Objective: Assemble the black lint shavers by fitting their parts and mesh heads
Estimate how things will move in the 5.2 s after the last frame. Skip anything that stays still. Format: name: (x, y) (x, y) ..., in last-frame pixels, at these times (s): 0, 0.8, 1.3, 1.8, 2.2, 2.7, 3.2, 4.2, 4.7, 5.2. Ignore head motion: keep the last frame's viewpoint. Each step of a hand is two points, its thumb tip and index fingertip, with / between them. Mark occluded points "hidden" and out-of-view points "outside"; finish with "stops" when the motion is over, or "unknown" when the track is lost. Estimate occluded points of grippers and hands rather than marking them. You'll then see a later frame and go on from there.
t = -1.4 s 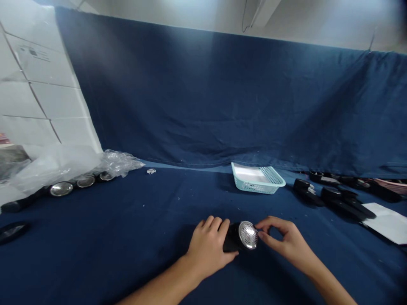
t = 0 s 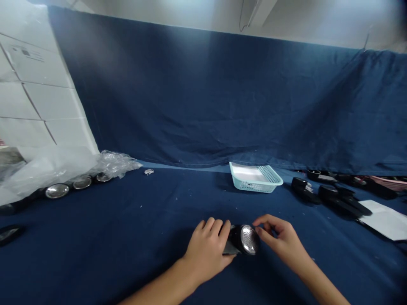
left hand: (233, 253)/(231, 224) (236, 257)/(234, 226) (234, 259)/(230, 226) (235, 259)/(231, 226) (235, 259)/(232, 226) (239, 264)/(234, 229) stops
right hand: (257, 228)/(253, 228) (247, 234)/(246, 233) (246, 244)/(242, 226) (243, 240)/(241, 226) (244, 239)/(244, 230) (251, 224)/(248, 226) (254, 227)/(249, 222) (254, 225)/(254, 226) (255, 228)/(254, 230) (255, 231)/(255, 232)

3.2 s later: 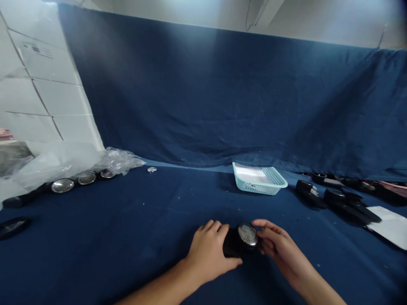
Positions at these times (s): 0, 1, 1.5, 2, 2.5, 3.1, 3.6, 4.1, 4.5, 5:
black lint shaver with silver mesh head: (237, 241) (237, 242) (236, 242) (236, 242) (236, 242) (242, 251) (242, 253) stops
left hand: (239, 265)/(231, 231) (240, 265)/(231, 231) (240, 265)/(230, 232) (240, 265)/(230, 231) (240, 266)/(230, 233) (245, 269)/(239, 234) (247, 272)/(241, 237) stops
right hand: (257, 230)/(253, 224) (257, 228)/(257, 228) (259, 231)/(257, 232) (259, 233)/(259, 235) (254, 246)/(247, 216) (247, 245)/(244, 229) (248, 244)/(245, 234) (250, 242)/(244, 236) (252, 242)/(245, 238) (249, 245)/(244, 241)

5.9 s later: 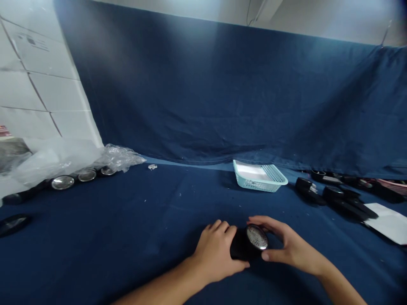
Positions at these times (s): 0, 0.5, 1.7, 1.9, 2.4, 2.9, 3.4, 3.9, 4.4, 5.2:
right hand: (263, 256)/(251, 219) (268, 244)/(254, 222) (268, 236)/(255, 221) (267, 239)/(253, 221) (269, 246)/(253, 222) (265, 254)/(249, 223) (251, 248)/(243, 223) (252, 240)/(249, 232) (254, 237)/(249, 233) (251, 234)/(249, 231)

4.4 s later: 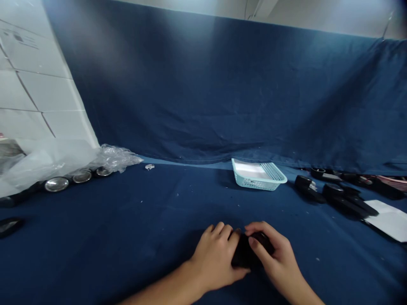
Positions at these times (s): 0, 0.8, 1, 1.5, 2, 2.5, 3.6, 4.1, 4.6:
right hand: (252, 238)/(247, 234) (249, 235)/(247, 232) (249, 235)/(247, 232) (248, 241)/(244, 233) (248, 242)/(242, 238) (251, 239)/(242, 230) (250, 234)/(245, 228) (249, 234)/(244, 229) (245, 245)/(240, 229)

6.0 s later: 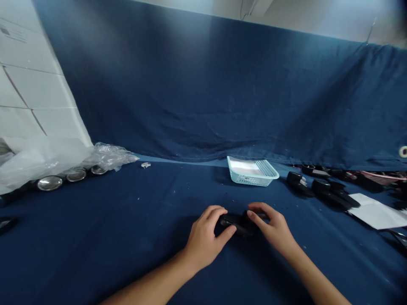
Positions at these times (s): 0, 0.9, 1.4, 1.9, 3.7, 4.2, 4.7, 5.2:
black lint shaver with silver mesh head: (238, 225) (245, 228) (241, 224) (234, 226) (237, 240) (236, 236) (237, 236) (220, 212)
left hand: (232, 227)/(230, 213) (236, 239)/(244, 224) (220, 222)/(228, 209) (211, 212)/(218, 206) (237, 260)/(238, 235) (235, 253)/(235, 233) (236, 255)/(235, 233) (233, 241)/(228, 219)
right hand: (250, 212)/(248, 208) (249, 207)/(247, 205) (251, 208)/(246, 207) (248, 216)/(244, 212) (275, 270)/(260, 254) unknown

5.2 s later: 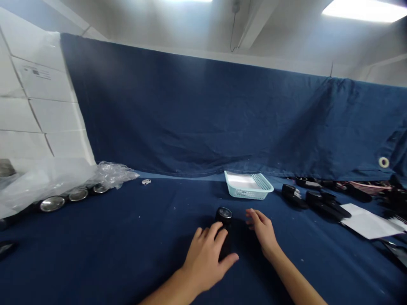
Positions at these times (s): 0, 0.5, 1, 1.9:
black lint shaver with silver mesh head: (222, 227) (228, 227) (230, 227) (231, 231)
left hand: (236, 256)/(230, 234) (239, 261)/(242, 248) (231, 245)/(231, 232) (238, 254)/(238, 234)
right hand: (252, 210)/(247, 213) (256, 211)/(253, 213) (246, 217)/(242, 218) (250, 216)/(242, 219)

